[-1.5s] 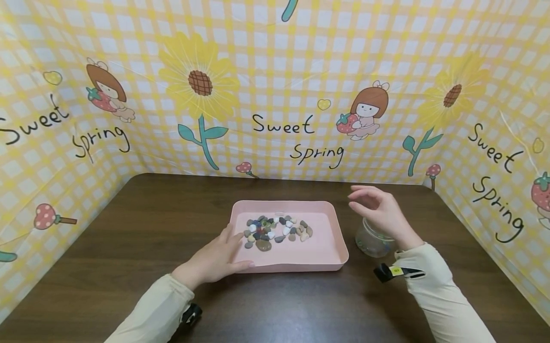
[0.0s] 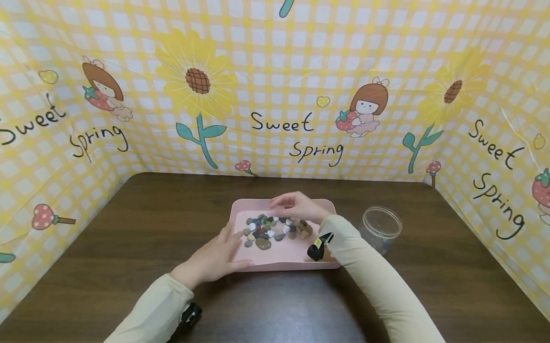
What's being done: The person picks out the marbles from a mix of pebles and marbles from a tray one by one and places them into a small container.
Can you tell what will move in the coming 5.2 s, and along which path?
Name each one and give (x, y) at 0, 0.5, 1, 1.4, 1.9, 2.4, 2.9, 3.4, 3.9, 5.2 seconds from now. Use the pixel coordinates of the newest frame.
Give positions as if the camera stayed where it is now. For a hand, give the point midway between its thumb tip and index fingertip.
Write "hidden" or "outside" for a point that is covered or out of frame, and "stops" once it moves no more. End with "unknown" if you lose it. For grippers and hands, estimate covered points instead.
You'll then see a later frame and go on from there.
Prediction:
dark green glass marble: (273, 223) (273, 223) (273, 224) (273, 223) (272, 223) (275, 215) (281, 211) (291, 207) (311, 201) (376, 213)
right hand: (264, 210) (263, 218) (265, 223) (264, 223) (264, 221) (268, 214) (274, 210) (283, 205) (302, 202) (367, 210)

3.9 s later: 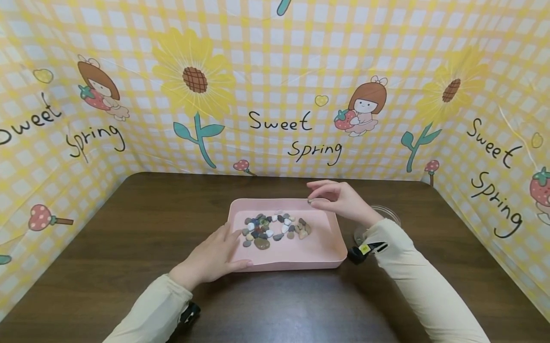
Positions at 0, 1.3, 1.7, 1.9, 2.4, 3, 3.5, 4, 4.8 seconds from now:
dark green glass marble: (309, 201) (375, 212) (384, 216) (386, 218) hidden hidden hidden hidden hidden
right hand: (300, 201) (366, 210) (373, 213) (375, 215) (377, 212) (341, 195) (297, 195) (268, 202) (260, 212)

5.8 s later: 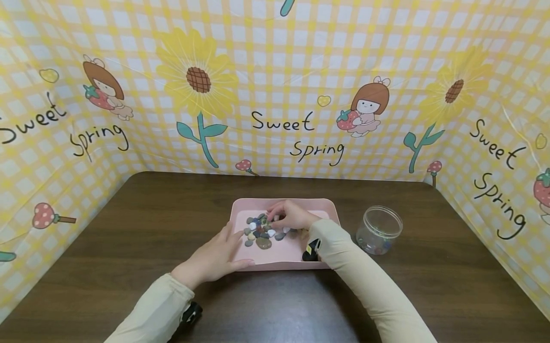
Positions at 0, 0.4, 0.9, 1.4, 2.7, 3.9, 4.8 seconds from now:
yellow-green glass marble: (268, 224) (270, 222) (275, 214) (281, 208) (311, 200) (350, 204) (378, 211)
right hand: (261, 223) (261, 221) (267, 213) (273, 208) (301, 199) (340, 203) (369, 210)

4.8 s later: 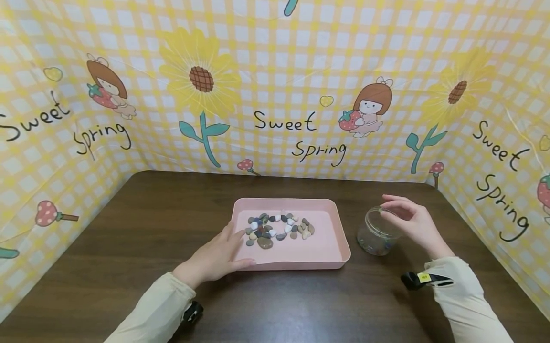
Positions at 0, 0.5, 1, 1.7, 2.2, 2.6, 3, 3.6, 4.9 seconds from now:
right hand: (371, 210) (375, 213) (379, 213) (379, 210) (354, 197) (322, 195) (297, 197) (270, 201) (255, 229)

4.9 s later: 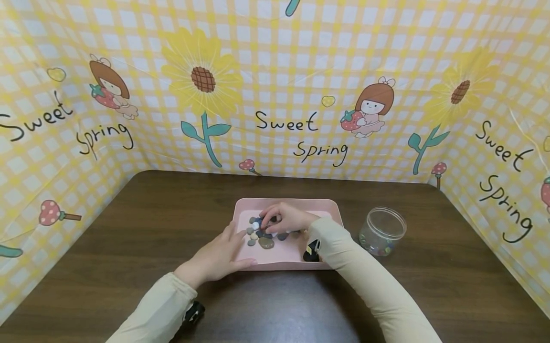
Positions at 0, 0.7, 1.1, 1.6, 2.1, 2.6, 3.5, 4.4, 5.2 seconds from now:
red glass marble: (264, 230) (263, 229) (263, 229) (263, 229) (264, 224) (270, 218) (289, 210) (309, 206) (333, 204)
right hand: (256, 229) (256, 228) (256, 228) (256, 229) (256, 223) (262, 215) (280, 208) (300, 206) (324, 204)

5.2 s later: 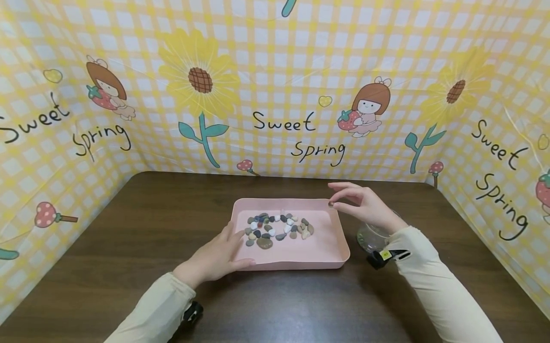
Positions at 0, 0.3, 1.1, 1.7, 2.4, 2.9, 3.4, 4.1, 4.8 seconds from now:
red glass marble: (331, 204) (342, 207) (371, 209) (379, 212) (387, 215) hidden hidden hidden hidden
right hand: (321, 204) (334, 205) (360, 209) (372, 211) (377, 212) (379, 211) (368, 199) (313, 190) (275, 194)

